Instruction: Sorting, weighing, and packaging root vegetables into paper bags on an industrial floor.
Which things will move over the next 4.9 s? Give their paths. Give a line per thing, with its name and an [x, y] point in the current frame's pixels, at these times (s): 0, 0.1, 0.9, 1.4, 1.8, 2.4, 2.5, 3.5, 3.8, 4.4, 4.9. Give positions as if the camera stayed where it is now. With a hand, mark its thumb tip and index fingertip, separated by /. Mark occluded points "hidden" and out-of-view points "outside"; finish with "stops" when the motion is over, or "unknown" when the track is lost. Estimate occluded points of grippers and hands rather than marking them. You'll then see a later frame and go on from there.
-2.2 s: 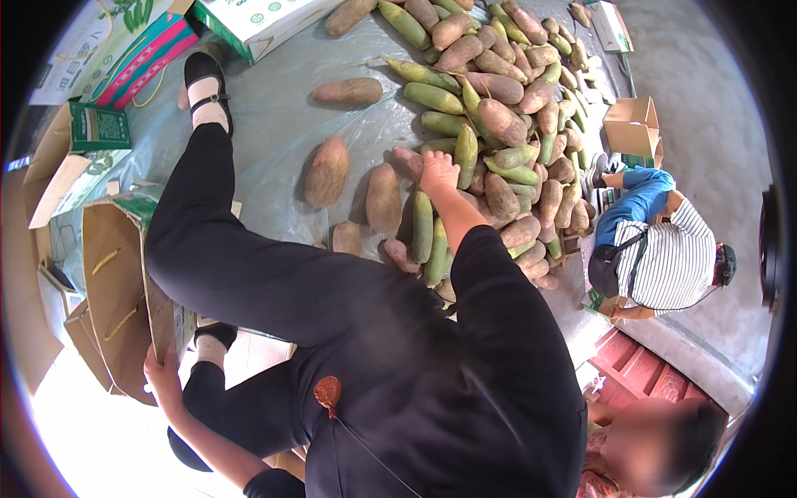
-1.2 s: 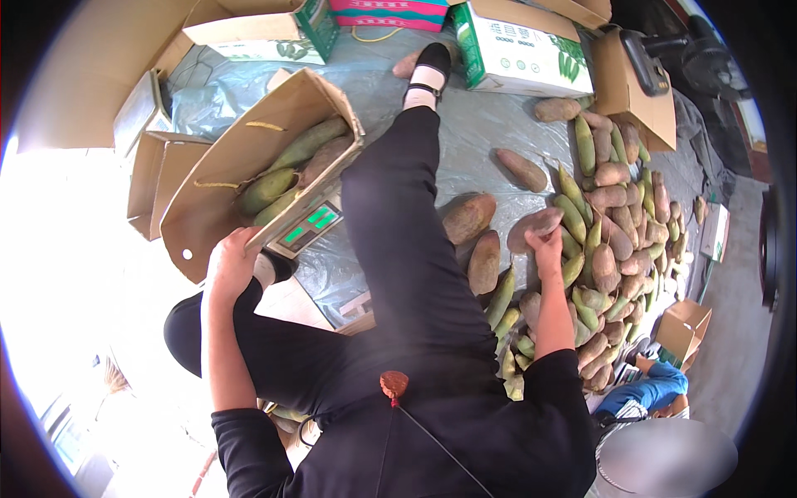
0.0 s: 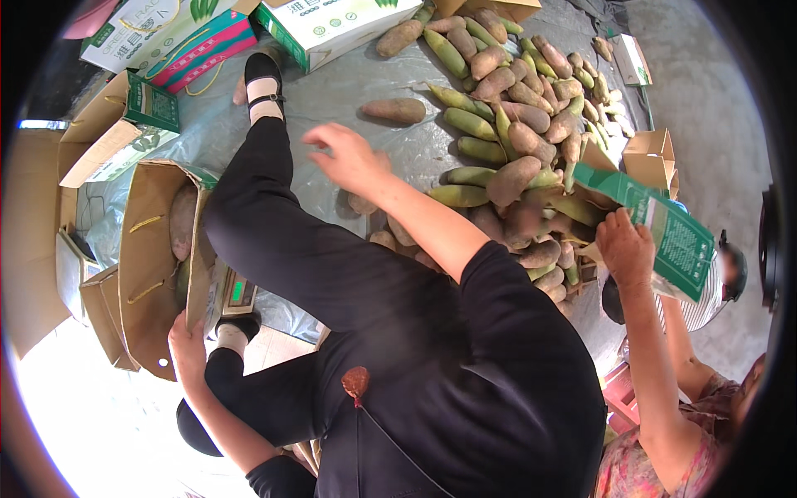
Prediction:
cardboard gift box with yellow handles: [164, 264] [171, 254] [175, 255] [170, 262] [171, 259] [171, 284] [168, 281] [167, 259] [161, 264] [174, 264] [173, 271]
green radish with a thin root: [458, 195] [458, 195] [463, 169] [458, 168] [408, 143] [138, 234] [147, 263] [186, 280] stops
long green radish: hidden [520, 203] [520, 203] [520, 203] [520, 203] [520, 203] [520, 203] [520, 203] [520, 203] [526, 206] [481, 199]
right hand: [313, 157]/[309, 142] [366, 166]/[362, 157] [427, 187]/[426, 183] [429, 182]/[432, 184] [440, 120]/[436, 127] [131, 185]/[127, 195] [133, 211]/[127, 199] [426, 195]/[429, 191] [471, 203]/[469, 196] [507, 213]/[502, 202] [488, 185]/[480, 167]

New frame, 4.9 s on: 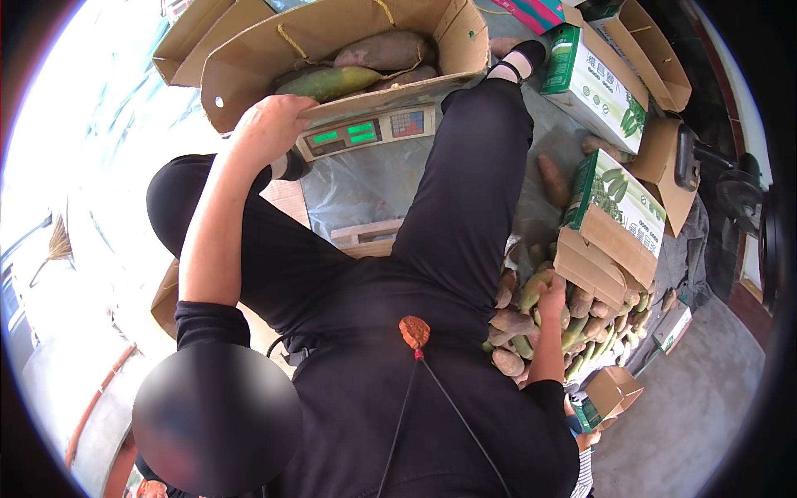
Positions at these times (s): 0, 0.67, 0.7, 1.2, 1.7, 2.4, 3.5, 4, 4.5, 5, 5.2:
cardboard gift box with yellow handles: [342, 65] [339, 59] [342, 60] [342, 69] [345, 70] [356, 52] [342, 61] [345, 60] [339, 60] [322, 54] [252, 56]
long green radish: [536, 289] [546, 46] [522, 32] [356, 50] stops
left hand: [305, 122]/[316, 107] [304, 126]/[316, 108] [304, 126]/[317, 108] [307, 123]/[317, 105] [301, 121]/[310, 98] [297, 117]/[308, 96] [300, 119]/[307, 96] [208, 60]/[195, 47] [233, 104]/[227, 105] [218, 104]/[225, 108] [179, 115]/[181, 112]
right hand: [541, 285]/[549, 270] [637, 100]/[630, 68] [618, 77]/[610, 46] [562, 169]/[561, 159] [474, 245]/[463, 245] [495, 274]/[501, 271] [499, 289]/[515, 288] [577, 102]/[571, 95] [480, 38]/[493, 44] [469, 8]/[478, 13] outside

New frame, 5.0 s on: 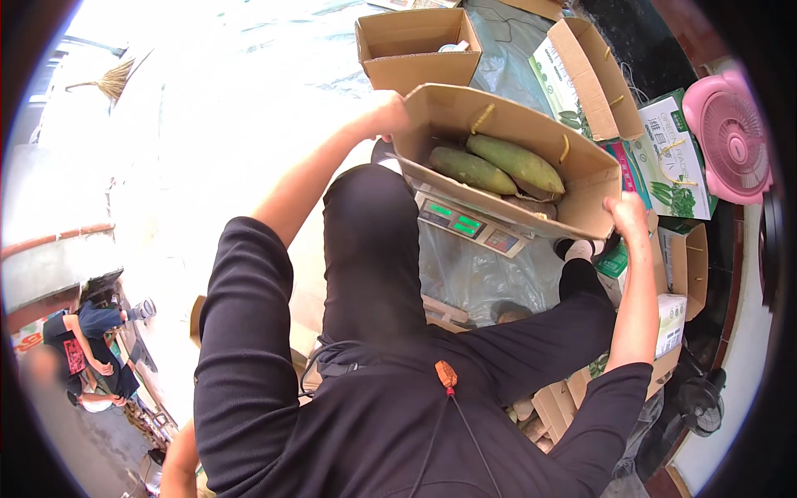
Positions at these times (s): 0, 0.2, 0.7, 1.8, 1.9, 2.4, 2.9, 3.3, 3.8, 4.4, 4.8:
cardboard gift box with yellow handles: [504, 162] [470, 124] [262, 167] [296, 309] [296, 309] hidden hidden hidden hidden hidden hidden
green and white cardboard gift box: [666, 324] [666, 324] [666, 324] [666, 324] [666, 324] [658, 356] [652, 340] [663, 330] [709, 290] [564, 219] [539, 200]
left hand: [395, 121]/[395, 128] [355, 98]/[352, 94] [191, 201]/[186, 203] [274, 130]/[275, 113] [351, 106]/[357, 89] [520, 196]/[531, 190] [496, 189]/[507, 182] [496, 190]/[510, 183] [522, 168]/[541, 155] [488, 225]/[513, 203] [470, 212]/[484, 202]
right hand: [608, 202]/[608, 205] [600, 149]/[604, 152] [347, 133]/[354, 125] [586, 157]/[580, 151] [643, 212]/[640, 206] [632, 360]/[638, 365] [623, 361]/[621, 362] [658, 331]/[653, 326] [661, 281]/[659, 270] [547, 250]/[545, 250] [640, 322]/[648, 319]

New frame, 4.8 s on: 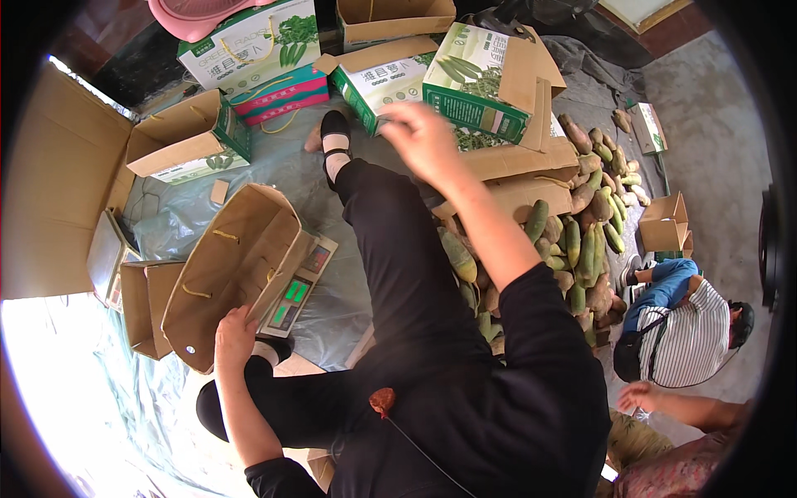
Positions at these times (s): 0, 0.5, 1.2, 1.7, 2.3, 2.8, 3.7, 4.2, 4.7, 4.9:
green and white cardboard gift box: [234, 274] [237, 272] [251, 269] [246, 277] [239, 278] [232, 287] [237, 283] [248, 274] [243, 273] [238, 273]
green and white gift box with open flaps: [488, 85] [487, 80] [445, 89] [430, 101] stops
dark green radish: [572, 240] [572, 240] [572, 240] [572, 240] [566, 247] [539, 185] [342, 218] [264, 236] stops
right hand: [387, 129]/[386, 113] [515, 99]/[526, 104] [436, 109]/[435, 115] [534, 223]/[548, 222] [536, 252]/[546, 235] [551, 185]/[563, 161] [240, 266]/[234, 250] [455, 178]/[459, 168] [455, 268]/[470, 246] [457, 269]/[473, 244]

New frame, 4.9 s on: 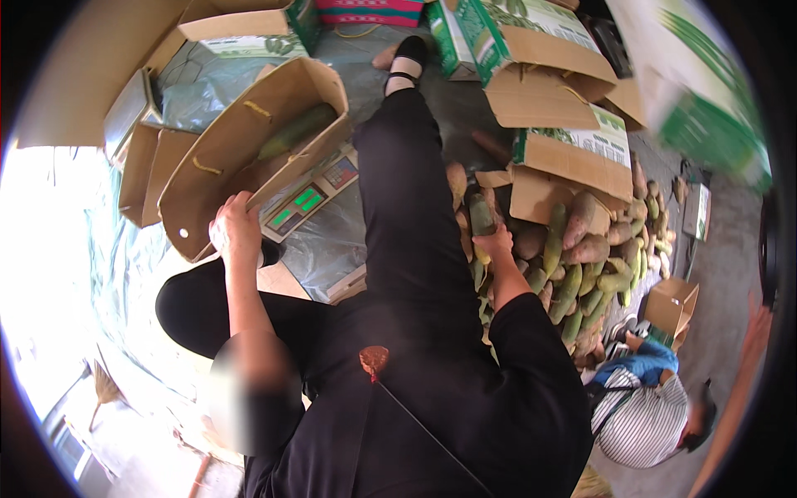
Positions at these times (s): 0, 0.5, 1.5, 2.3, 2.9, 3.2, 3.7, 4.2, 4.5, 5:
green radish with a yellow end: [481, 220] [485, 199] hidden hidden [254, 192] stops
long reddish radish: [578, 219] [578, 219] [578, 219] [578, 211] [577, 214] [569, 202] [537, 117] [255, 149] [263, 167] [263, 167]
right hand: [474, 242]/[499, 225] [482, 221]/[500, 201] [241, 175]/[232, 158] [552, 238]/[578, 210] [590, 217]/[588, 220] [586, 222]/[581, 219] [586, 152]/[583, 126] [259, 129]/[260, 118] [253, 143]/[241, 131] [546, 146]/[546, 141]

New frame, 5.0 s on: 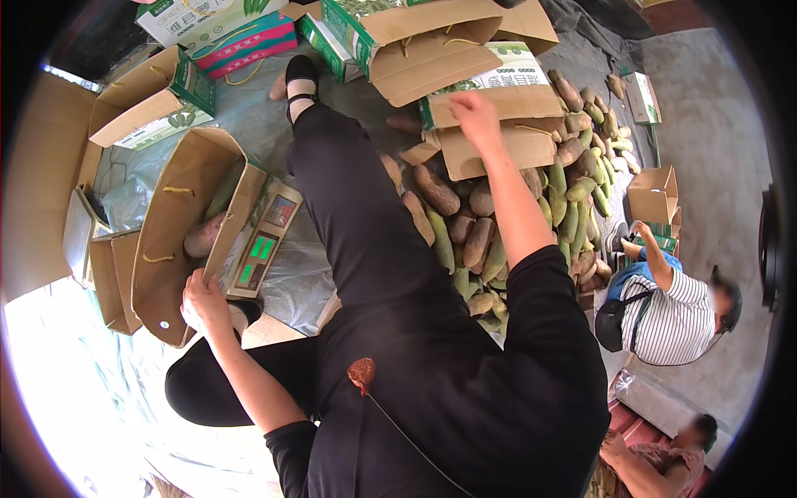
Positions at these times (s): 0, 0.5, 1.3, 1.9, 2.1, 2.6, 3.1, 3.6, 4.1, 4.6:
tapered green radish: [493, 175] [489, 168] [496, 146] [180, 192] [185, 222] [199, 198] [215, 192] [229, 187] stops
left hand: [213, 279]/[206, 274] [212, 284]/[205, 276] [221, 280]/[215, 276] [227, 276]/[223, 274] [228, 276]/[224, 275] [223, 281]/[220, 278] [218, 282]/[211, 276] [218, 274]/[214, 269] [217, 275]/[212, 270] [220, 281]/[212, 275]
right hand: [452, 103]/[451, 98] [491, 173]/[491, 154] [494, 147]/[510, 120] [195, 204]/[166, 173] [192, 235]/[169, 221] [189, 194]/[196, 149] [179, 209]/[186, 188] [447, 158]/[446, 157] [508, 230]/[526, 218] [499, 232]/[519, 227]

